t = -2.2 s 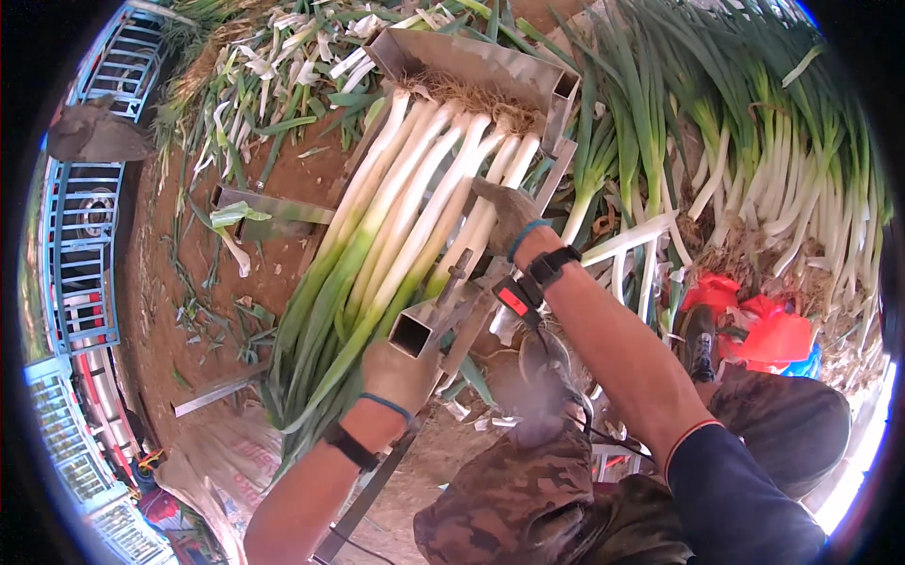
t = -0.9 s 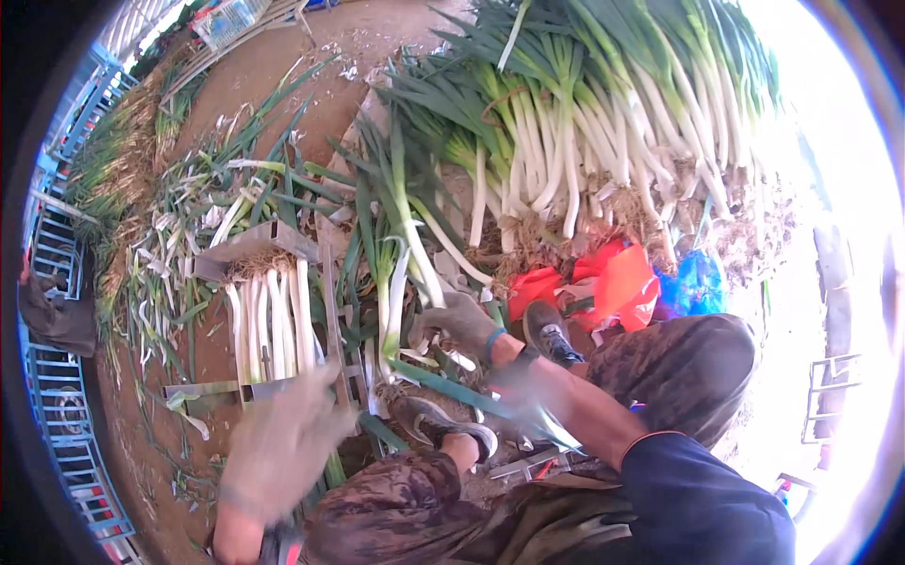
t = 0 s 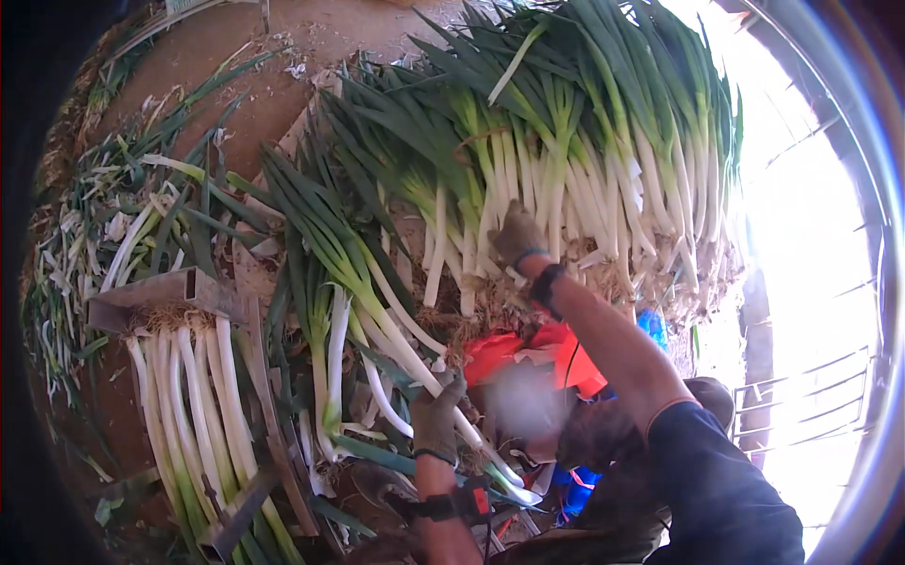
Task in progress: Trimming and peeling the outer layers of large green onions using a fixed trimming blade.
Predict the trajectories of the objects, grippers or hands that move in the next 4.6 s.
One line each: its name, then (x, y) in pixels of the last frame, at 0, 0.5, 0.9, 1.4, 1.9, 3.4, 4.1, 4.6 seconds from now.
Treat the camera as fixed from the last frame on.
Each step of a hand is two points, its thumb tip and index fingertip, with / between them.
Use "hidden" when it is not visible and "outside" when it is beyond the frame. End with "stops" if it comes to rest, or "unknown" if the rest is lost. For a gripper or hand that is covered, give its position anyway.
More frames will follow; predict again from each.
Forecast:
bunch of green onions: (365, 294) (362, 293) (414, 323) (432, 337) (408, 395) (483, 454) (459, 459) (483, 478)
left hand: (458, 379)/(456, 379) (446, 376)/(442, 373) (441, 429)/(442, 423) (481, 468)/(475, 455) (492, 504)/(497, 492) (569, 533)/(560, 511) (521, 537)/(517, 508) (533, 561)/(528, 516)
right hand: (493, 230)/(513, 208) (473, 230)/(494, 234) (448, 390)/(449, 390) (454, 410)/(449, 407) (452, 478)/(449, 467) outside/(827, 450) (748, 251)/(755, 182) (691, 520)/(662, 504)

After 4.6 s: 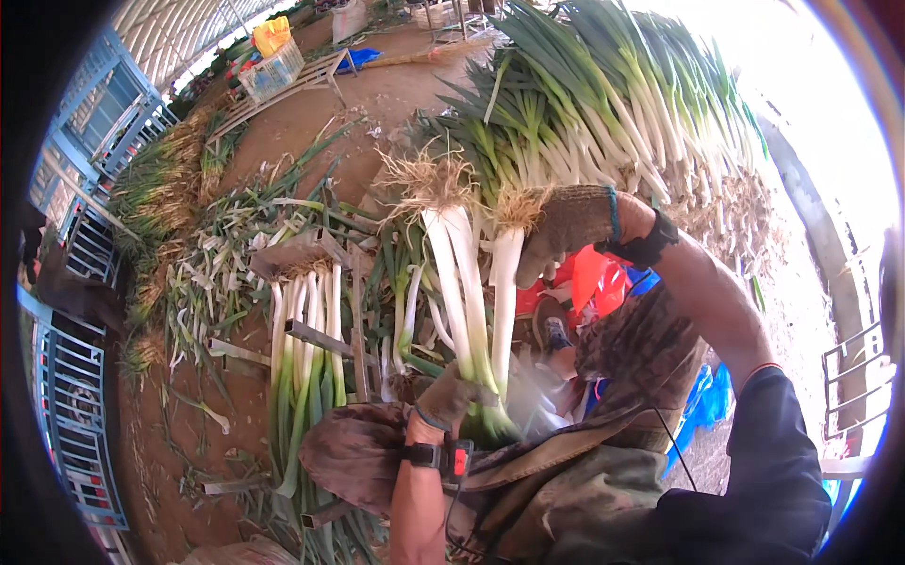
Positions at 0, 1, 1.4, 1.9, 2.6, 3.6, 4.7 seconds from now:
bunch of green onions: (482, 346) (493, 350) (492, 351) (487, 349) (489, 309) (508, 292) (404, 133)
left hand: (493, 399)/(502, 367) (500, 405)/(513, 369) (500, 401)/(509, 370) (503, 394)/(511, 368) (502, 348)/(501, 315) (528, 312)/(520, 314) (502, 241)/(450, 189)
right hand: (536, 281)/(518, 275) (524, 234)/(497, 216) (515, 137)/(511, 126) (513, 190)/(528, 195) (474, 296)/(456, 275) (504, 195)/(475, 217) (486, 96)/(423, 67)

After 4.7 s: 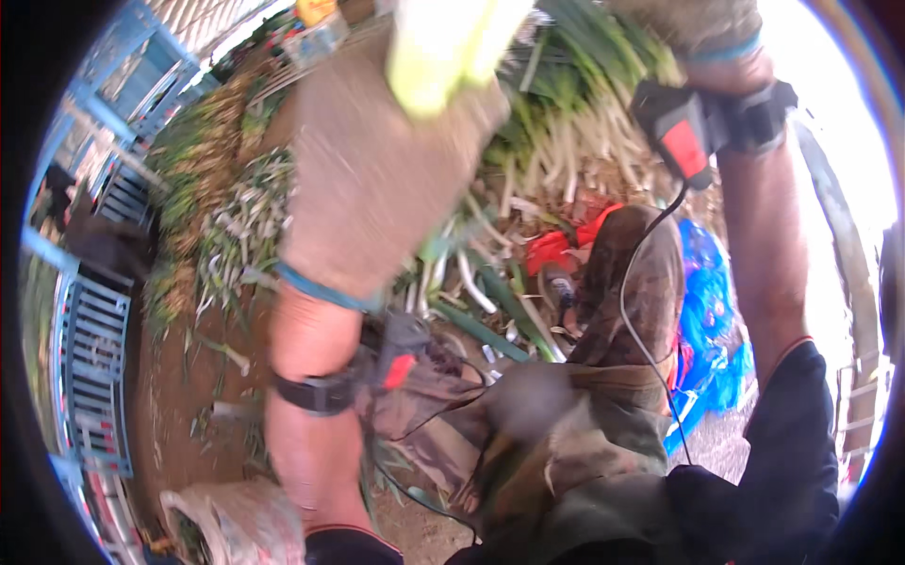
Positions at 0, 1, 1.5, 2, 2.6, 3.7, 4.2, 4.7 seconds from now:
bunch of green onions: (445, 56) (292, 315) (308, 292) (300, 293) (302, 302) (296, 294) stops
left hand: (507, 92)/(473, 68) (292, 340)/(289, 337) (307, 303)/(302, 304) (303, 297)/(296, 305) (307, 303)/(297, 308) (431, 281)/(420, 273) (443, 291)/(430, 287) (449, 272)/(445, 278)
right hand: (498, 9)/outside (368, 227)/(369, 233) (307, 242)/(322, 238) (303, 228)/(316, 213) (341, 221)/(344, 230) (475, 249)/(479, 236) (493, 224)/(499, 219) (501, 258)/(497, 254)

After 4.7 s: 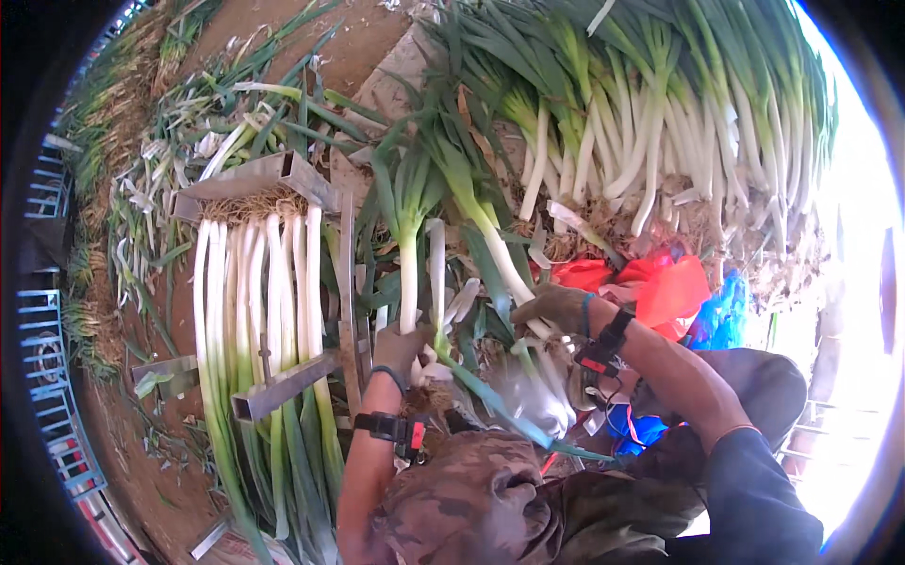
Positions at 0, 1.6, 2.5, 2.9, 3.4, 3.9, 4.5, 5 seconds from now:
bunch of green onions: (445, 226) (412, 281) (497, 300) (654, 495) (654, 485) (601, 393) outside outside
left hand: (437, 331)/(427, 330) (402, 382)/(384, 377) (409, 443)/(388, 365) (628, 488)/(720, 468) (620, 473)/(637, 456) (559, 415)/(568, 385) outside/(659, 542) (708, 515)/(717, 492)
right hand: (524, 330)/(517, 318) (479, 423)/(461, 411) (548, 384)/(521, 363) (669, 555)/(635, 522) (680, 542)/(679, 498) outside outside/(742, 543) unknown

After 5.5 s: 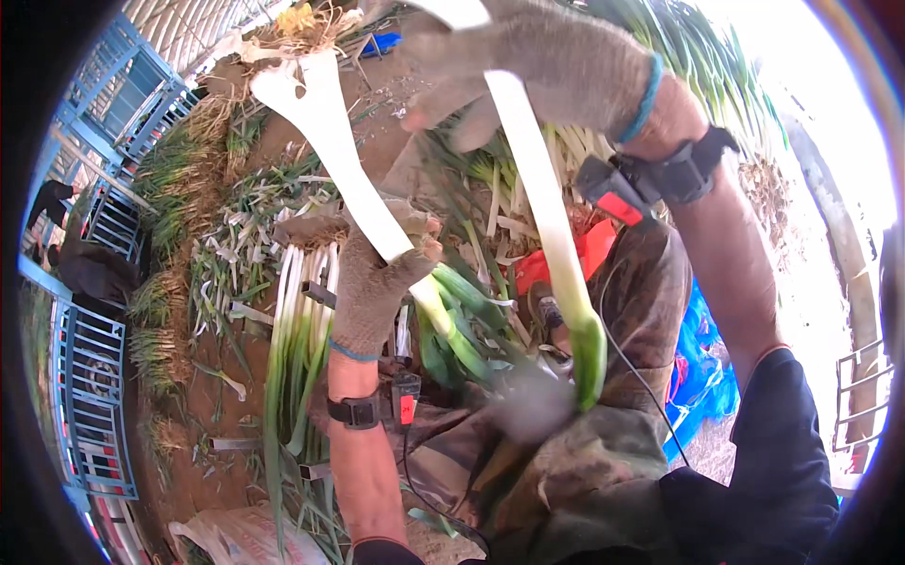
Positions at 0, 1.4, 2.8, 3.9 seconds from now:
bunch of green onions: (438, 268) (426, 125) (308, 312) (308, 285)
left hand: (444, 250)/(421, 221) (455, 83)/(442, 26) (304, 337)/(289, 316) (295, 341)/(285, 323)

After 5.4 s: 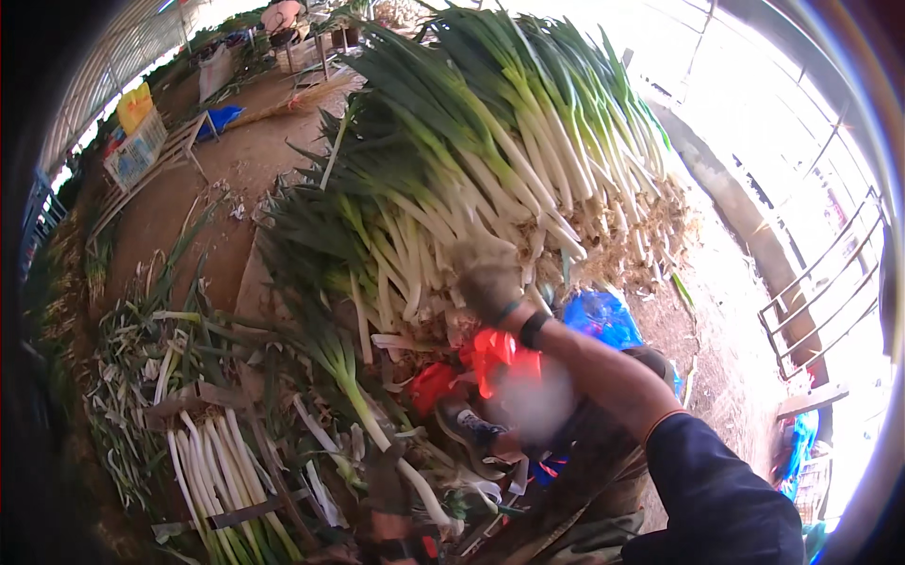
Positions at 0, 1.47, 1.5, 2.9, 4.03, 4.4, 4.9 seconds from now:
bunch of green onions: (353, 395) (380, 378) (364, 390) (355, 391) (383, 399) (360, 446) (307, 442)
left hand: (400, 447)/(397, 440) (421, 447)/(420, 437) (423, 447)/(421, 436) (409, 446)/(407, 433) (417, 466)/(427, 458) (391, 532)/(402, 517) outside/(208, 540)
right hand: (466, 276)/(461, 247) (505, 250)/(505, 243) (509, 242)/(509, 239) (422, 349)/(436, 319) (409, 412)/(411, 405) (377, 494)/(337, 492) outside/(293, 560)

